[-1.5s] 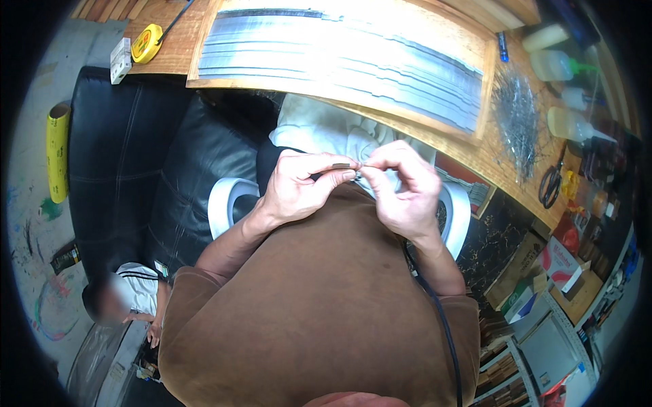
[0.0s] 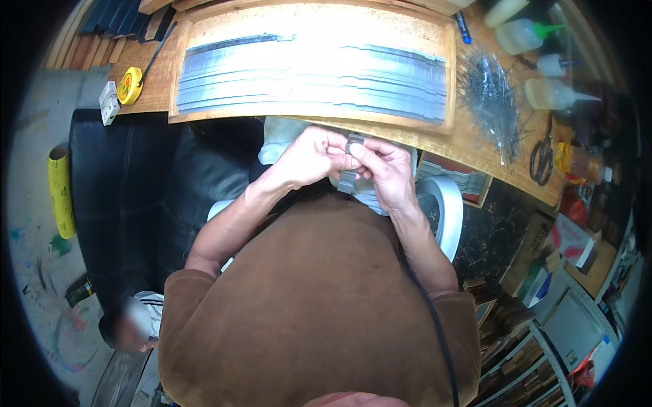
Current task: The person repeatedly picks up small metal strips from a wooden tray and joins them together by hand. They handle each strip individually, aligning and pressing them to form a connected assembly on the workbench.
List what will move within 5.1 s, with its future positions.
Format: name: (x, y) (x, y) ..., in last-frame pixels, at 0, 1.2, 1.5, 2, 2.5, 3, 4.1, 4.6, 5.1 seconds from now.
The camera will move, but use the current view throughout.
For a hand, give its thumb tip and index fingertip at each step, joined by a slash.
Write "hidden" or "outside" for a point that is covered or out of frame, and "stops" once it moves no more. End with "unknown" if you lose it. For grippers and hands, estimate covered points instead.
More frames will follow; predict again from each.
stack of small gray metal strips: (350, 165) (320, 181) (327, 181) (326, 186) (327, 184) (325, 184) (341, 170) (371, 150) (370, 145)
left hand: (360, 160)/(361, 161) (331, 188)/(336, 181) stops
right hand: (355, 148)/(349, 143) (324, 183)/(324, 175) (328, 182)/(329, 173) (329, 189)/(328, 176) (328, 188)/(329, 177) (330, 188)/(333, 179) (420, 159)/(423, 158) (386, 153)/(388, 146) (378, 150)/(378, 135)

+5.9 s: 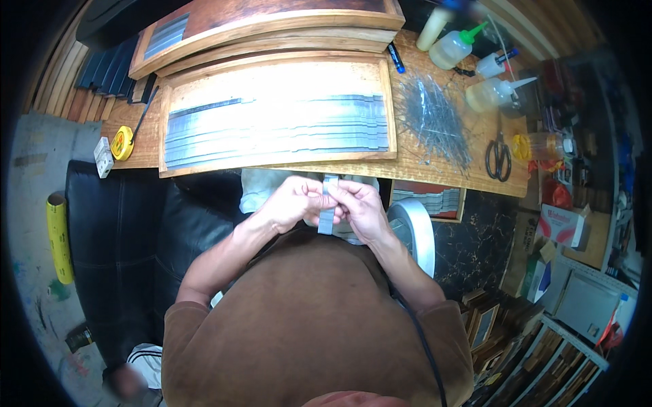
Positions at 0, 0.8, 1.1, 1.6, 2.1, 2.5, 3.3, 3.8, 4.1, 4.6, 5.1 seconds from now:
stack of small gray metal strips: (328, 206) (321, 186) (322, 176) (323, 208) (306, 207) (300, 203) (310, 206) (315, 211) (319, 207) stops
left hand: (335, 199)/(340, 203) (325, 186)/(339, 177) (329, 178)/(340, 169) (329, 202)/(336, 203) (313, 211)/(314, 211) (310, 208)/(315, 205) (318, 214)/(321, 211) (322, 215)/(323, 218) (324, 212)/(327, 216) (323, 195)/(329, 197) (323, 195)/(330, 196)
right hand: (332, 185)/(324, 193) (320, 196)/(320, 178) (327, 179)/(324, 167) (326, 189)/(321, 199) (310, 211)/(308, 201) (305, 202)/(304, 197) (310, 203)/(307, 195) (312, 199)/(309, 194) (315, 201)/(312, 198) (319, 180)/(316, 190) (318, 180)/(315, 188)

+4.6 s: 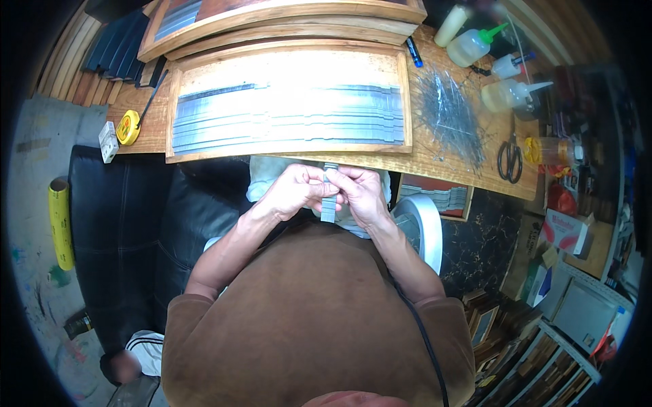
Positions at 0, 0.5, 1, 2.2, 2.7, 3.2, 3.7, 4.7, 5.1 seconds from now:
stack of small gray metal strips: (330, 193) (329, 193) (330, 195) (338, 161) (314, 205) (308, 211) stops
left hand: (334, 186)/(340, 189) (334, 186)/(341, 188) (337, 190)/(343, 190) (344, 164)/(360, 155) (322, 207)/(322, 211) (320, 213)/(322, 214) (316, 216)/(311, 221) (318, 217)/(320, 207) (319, 217)/(322, 205)
right hand: (331, 170)/(328, 180) (330, 170)/(327, 178) (329, 173)/(327, 183) (345, 165)/(342, 149) (319, 210)/(315, 195) (312, 215)/(309, 204) stops

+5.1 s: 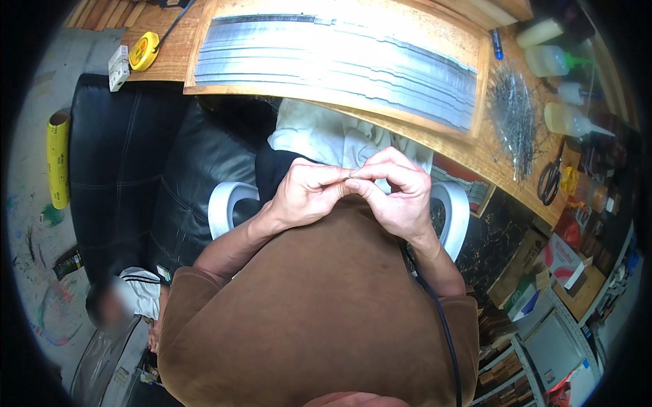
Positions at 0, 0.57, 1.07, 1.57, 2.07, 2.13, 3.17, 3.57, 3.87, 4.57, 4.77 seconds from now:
stack of small gray metal strips: (346, 177) (359, 174) (408, 156) (402, 137) (375, 171) (375, 165) (401, 136) (396, 147) (372, 191) (368, 161) (369, 161)
left hand: (355, 186)/(361, 173) (363, 179)/(369, 167) (399, 160)/(417, 147) (403, 140)/(421, 137) (383, 170)/(389, 170) (385, 163)/(388, 166) (401, 137)/(423, 134) (394, 150)/(398, 149) (383, 186)/(383, 189) (376, 154)/(380, 158) (378, 157)/(381, 159)
right hand: (350, 183)/(353, 174) (369, 174)/(372, 169) (435, 158)/(435, 153) (412, 138)/(414, 128) (382, 150)/(374, 154) (384, 145)/(376, 152) (409, 139)/(411, 129) (404, 150)/(411, 142) (387, 147)/(379, 164) (381, 136)/(371, 143) (378, 138)/(370, 146)

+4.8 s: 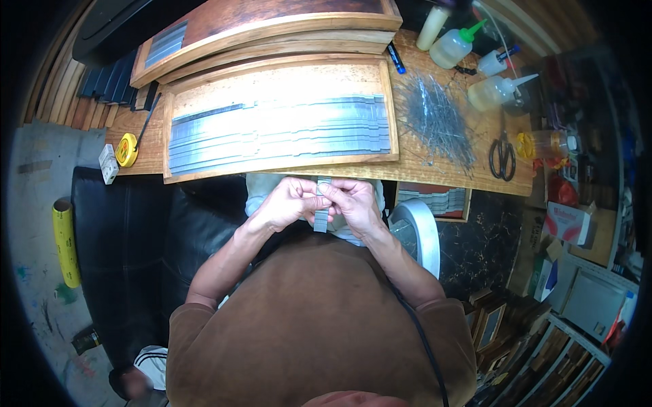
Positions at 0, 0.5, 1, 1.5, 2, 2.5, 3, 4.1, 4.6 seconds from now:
stack of small gray metal strips: (322, 206) (321, 201) (321, 216) (324, 220) (323, 217) (323, 217) (323, 206) (314, 192) (303, 213)
left hand: (328, 200)/(333, 201) (326, 206)/(331, 207) (330, 219)/(331, 221) (330, 221)/(331, 225) (329, 218)/(331, 222) (329, 216)/(333, 220) (329, 198)/(334, 201) (322, 194)/(326, 192) (315, 215)/(318, 209)
right hand: (323, 184)/(319, 193) (319, 195)/(315, 190) (316, 199)/(315, 199) (317, 200)/(317, 203) (318, 204)/(316, 206) (318, 202)/(316, 202) (326, 186)/(318, 191) (318, 194)/(318, 185) (309, 213)/(304, 205)

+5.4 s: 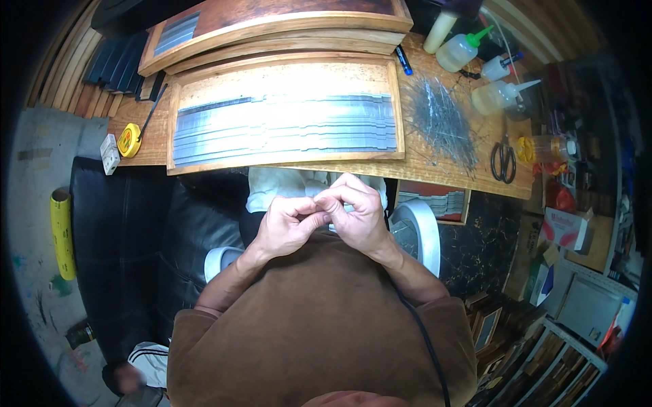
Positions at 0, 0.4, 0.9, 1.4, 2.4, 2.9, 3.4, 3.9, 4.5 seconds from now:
stack of small gray metal strips: (319, 211) (324, 202) (325, 201) (329, 171) (316, 210) (322, 213) (327, 202) (316, 205) (311, 207)
left hand: (329, 216)/(331, 211) (330, 195)/(335, 198) (329, 207)/(333, 197) (338, 173)/(340, 173) (327, 213)/(332, 206) (329, 217)/(331, 217) (332, 194)/(337, 198) (327, 210)/(330, 205) (323, 209)/(325, 204)
right hand: (318, 200)/(316, 196) (328, 184)/(326, 194) (324, 203)/(321, 190) (335, 174)/(331, 161) (316, 207)/(314, 197) (319, 200)/(319, 200) (329, 179)/(324, 188) (318, 202)/(319, 196) (317, 209)/(315, 201)

